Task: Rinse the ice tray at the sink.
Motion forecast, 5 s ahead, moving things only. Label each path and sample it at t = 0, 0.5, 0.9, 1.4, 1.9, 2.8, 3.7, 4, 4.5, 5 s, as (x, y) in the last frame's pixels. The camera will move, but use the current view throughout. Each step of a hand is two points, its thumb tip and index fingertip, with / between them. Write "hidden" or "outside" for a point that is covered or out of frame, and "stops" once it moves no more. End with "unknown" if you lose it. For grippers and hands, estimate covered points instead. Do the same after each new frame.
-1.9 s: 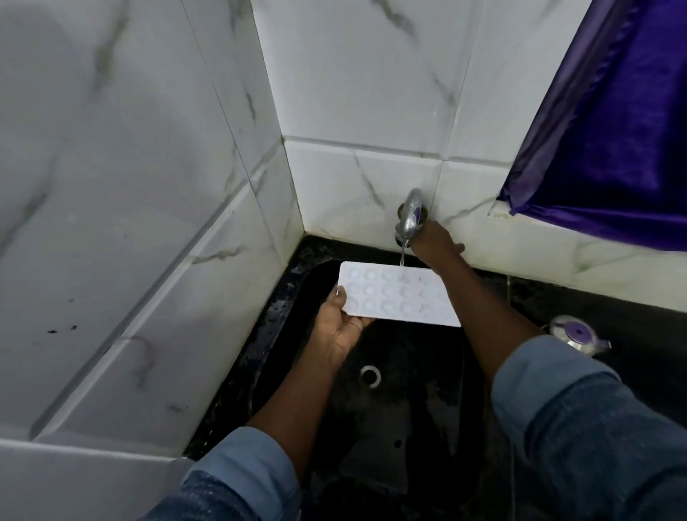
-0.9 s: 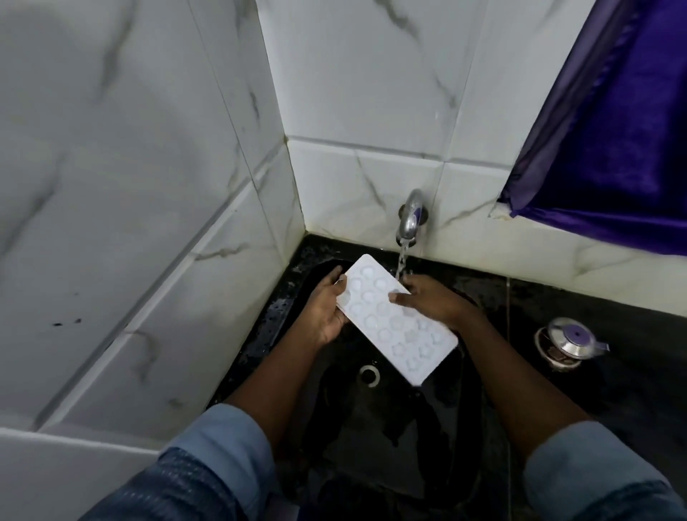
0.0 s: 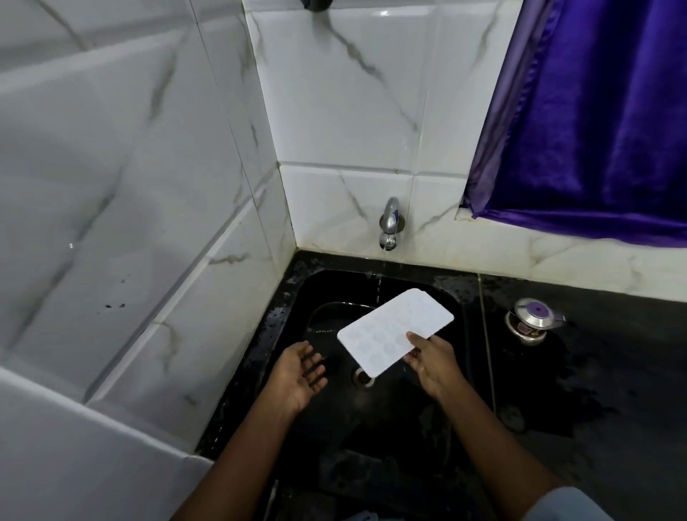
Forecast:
white ice tray: (394, 331) (371, 328) (370, 325) (366, 322) (351, 286) (376, 263) (373, 284) (379, 274) (378, 284) (389, 322)
left hand: (312, 344)/(320, 349) (319, 313)/(337, 312) (324, 309)/(334, 302) (323, 301)/(334, 299) (340, 277)/(347, 267) (328, 278)/(349, 241) (314, 311)/(330, 289) (318, 301)/(333, 278) (324, 305)/(337, 284) (352, 318)/(353, 298)
right hand: (408, 337)/(409, 334) (405, 311)/(433, 298) (343, 337)/(357, 304) (369, 312)/(380, 288) (418, 282)/(408, 286) (413, 269)/(409, 246) (428, 292)/(419, 277) (434, 286)/(426, 271) (434, 295)/(427, 280) (439, 326)/(449, 297)

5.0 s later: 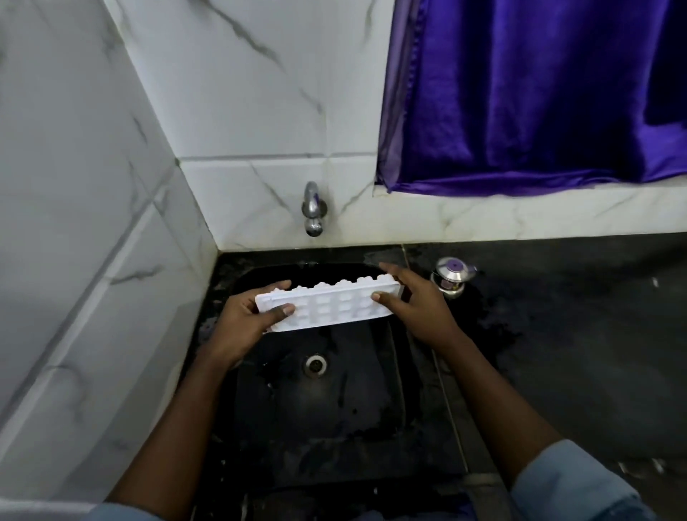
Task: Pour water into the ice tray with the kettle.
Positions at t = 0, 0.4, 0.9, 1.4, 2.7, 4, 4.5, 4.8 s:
white ice tray: (328, 304) (371, 312) (395, 310) (404, 316) (432, 313) (429, 319) stops
small steel kettle: (451, 276) (451, 276) (447, 278) (448, 278) (502, 246) (503, 248) (502, 244) (503, 241)
left hand: (290, 309)/(288, 288) (331, 291)/(340, 294) (337, 296)/(368, 299) (334, 303)/(374, 305) (357, 283)/(397, 285) (352, 293)/(396, 294) (349, 293)/(395, 294) (347, 292)/(390, 292)
right hand: (375, 297)/(379, 268) (488, 256)/(480, 262) (466, 262)/(468, 276) (461, 259)/(470, 278) (504, 213)/(511, 229) (496, 222)/(521, 234) (495, 219)/(515, 230) (498, 214)/(515, 225)

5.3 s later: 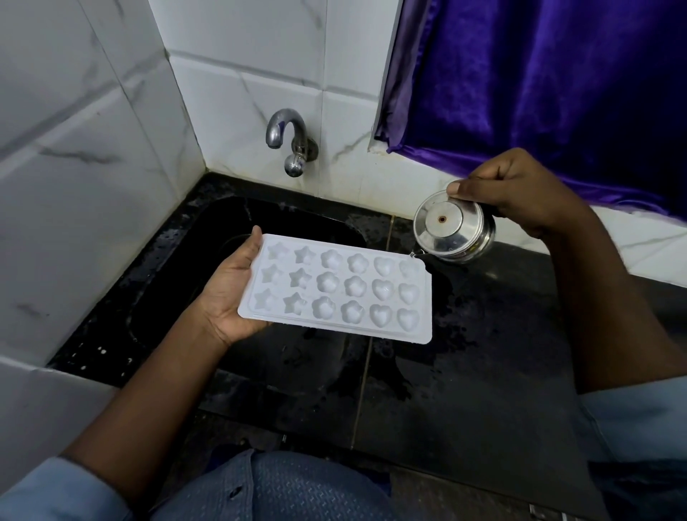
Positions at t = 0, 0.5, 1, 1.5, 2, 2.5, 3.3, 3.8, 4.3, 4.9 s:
white ice tray: (339, 286) (339, 289) (339, 288) (343, 293) (338, 291) (338, 292) (335, 296) (340, 296) (340, 298) (344, 301)
small steel kettle: (454, 226) (440, 214) (439, 211) (421, 214) (416, 200) (407, 200) (380, 193) (370, 195) (355, 193) (344, 193)
left hand: (263, 228)/(312, 246) (263, 230)/(310, 249) (262, 230)/(311, 249) (268, 230)/(314, 252) (262, 230)/(311, 252) (263, 229)/(310, 251) (259, 233)/(309, 257) (264, 234)/(314, 260) (266, 236)/(314, 262) (269, 238)/(319, 265)
right hand: (452, 189)/(464, 210) (438, 175)/(455, 197) (434, 170)/(444, 189) (413, 173)/(434, 195) (409, 158)/(426, 179) (400, 157)/(420, 181) (367, 150)/(396, 175) (354, 151)/(390, 175) (336, 147)/(378, 172) (316, 147)/(361, 169)

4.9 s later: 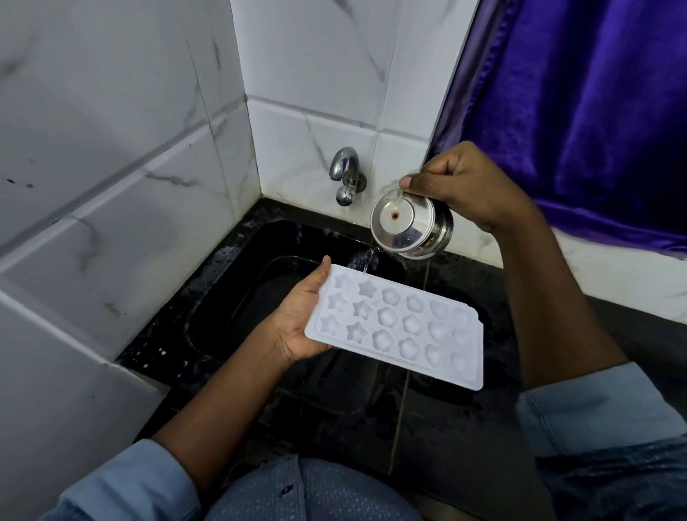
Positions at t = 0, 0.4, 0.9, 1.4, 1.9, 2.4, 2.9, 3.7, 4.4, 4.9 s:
white ice tray: (398, 322) (397, 325) (395, 323) (393, 320) (391, 316) (386, 312) (375, 308) (362, 302) (358, 303) (356, 299)
small steel kettle: (411, 223) (392, 217) (387, 220) (378, 236) (377, 236) (386, 237) (388, 241) (396, 241) (396, 247) (409, 250)
left hand: (333, 259)/(375, 287) (331, 259)/(372, 287) (328, 260)/(371, 288) (326, 259)/(368, 286) (325, 258)/(366, 282) (320, 255)/(362, 279) (311, 252)/(354, 277) (295, 249)/(337, 270) (288, 252)/(331, 271) (286, 250)/(328, 267)
right hand: (394, 184)/(425, 203) (380, 175)/(407, 199) (375, 178)/(402, 201) (363, 197)/(402, 218) (363, 196)/(401, 216) (370, 196)/(405, 219) (370, 201)/(417, 219) (382, 203)/(417, 221) (380, 210)/(422, 227) (394, 215)/(438, 232)

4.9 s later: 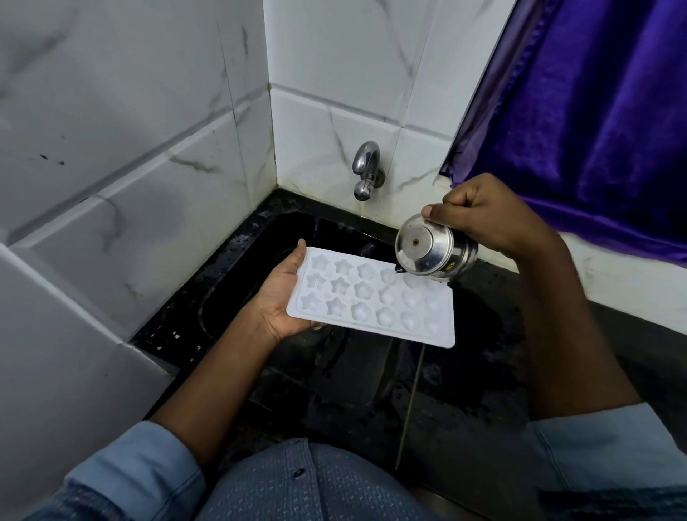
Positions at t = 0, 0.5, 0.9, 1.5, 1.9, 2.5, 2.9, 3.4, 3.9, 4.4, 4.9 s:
white ice tray: (375, 294) (372, 289) (371, 287) (365, 288) (363, 287) (367, 284) (365, 283) (361, 283) stops
small steel kettle: (435, 247) (442, 245) (440, 243) (448, 244) (464, 242) (468, 240) (472, 244) (481, 247) (482, 245) (484, 256) (490, 259)
left hand: (308, 241)/(347, 261) (305, 238)/(344, 256) (304, 235)/(343, 254) (298, 236)/(337, 253) (296, 237)/(338, 252) (303, 235)/(341, 253) (302, 234)/(341, 252) (299, 232)/(341, 252) (297, 231)/(341, 251) (294, 229)/(338, 249) (293, 230)/(335, 250)
right hand: (422, 212)/(465, 231) (430, 209)/(471, 228) (428, 208)/(471, 227) (437, 206)/(472, 229) (454, 203)/(487, 226) (459, 202)/(485, 225) (463, 206)/(490, 228) (473, 207)/(498, 232) (474, 207)/(496, 232) (477, 217)/(502, 243) (480, 220)/(508, 247)

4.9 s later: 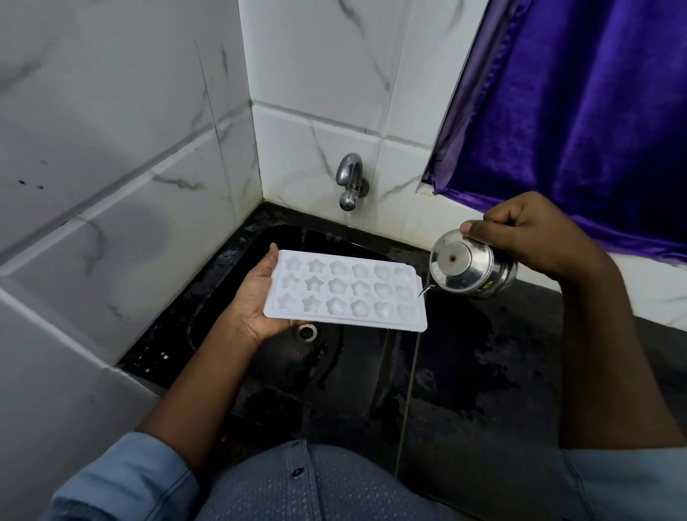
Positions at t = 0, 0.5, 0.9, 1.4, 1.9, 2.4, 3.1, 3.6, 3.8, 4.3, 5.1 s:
small steel kettle: (472, 263) (473, 262) (471, 265) (451, 263) (446, 255) (446, 259) (432, 259) (427, 260) (424, 262) (422, 261) (403, 257)
right hand: (461, 226)/(489, 250) (461, 224)/(491, 248) (460, 229)/(492, 253) (440, 225)/(477, 250) (436, 218)/(475, 241) (437, 222)/(475, 248) (424, 223)/(467, 247) (417, 226)/(461, 249) (413, 227)/(456, 249) (410, 224)/(452, 248) (390, 222)/(432, 242)

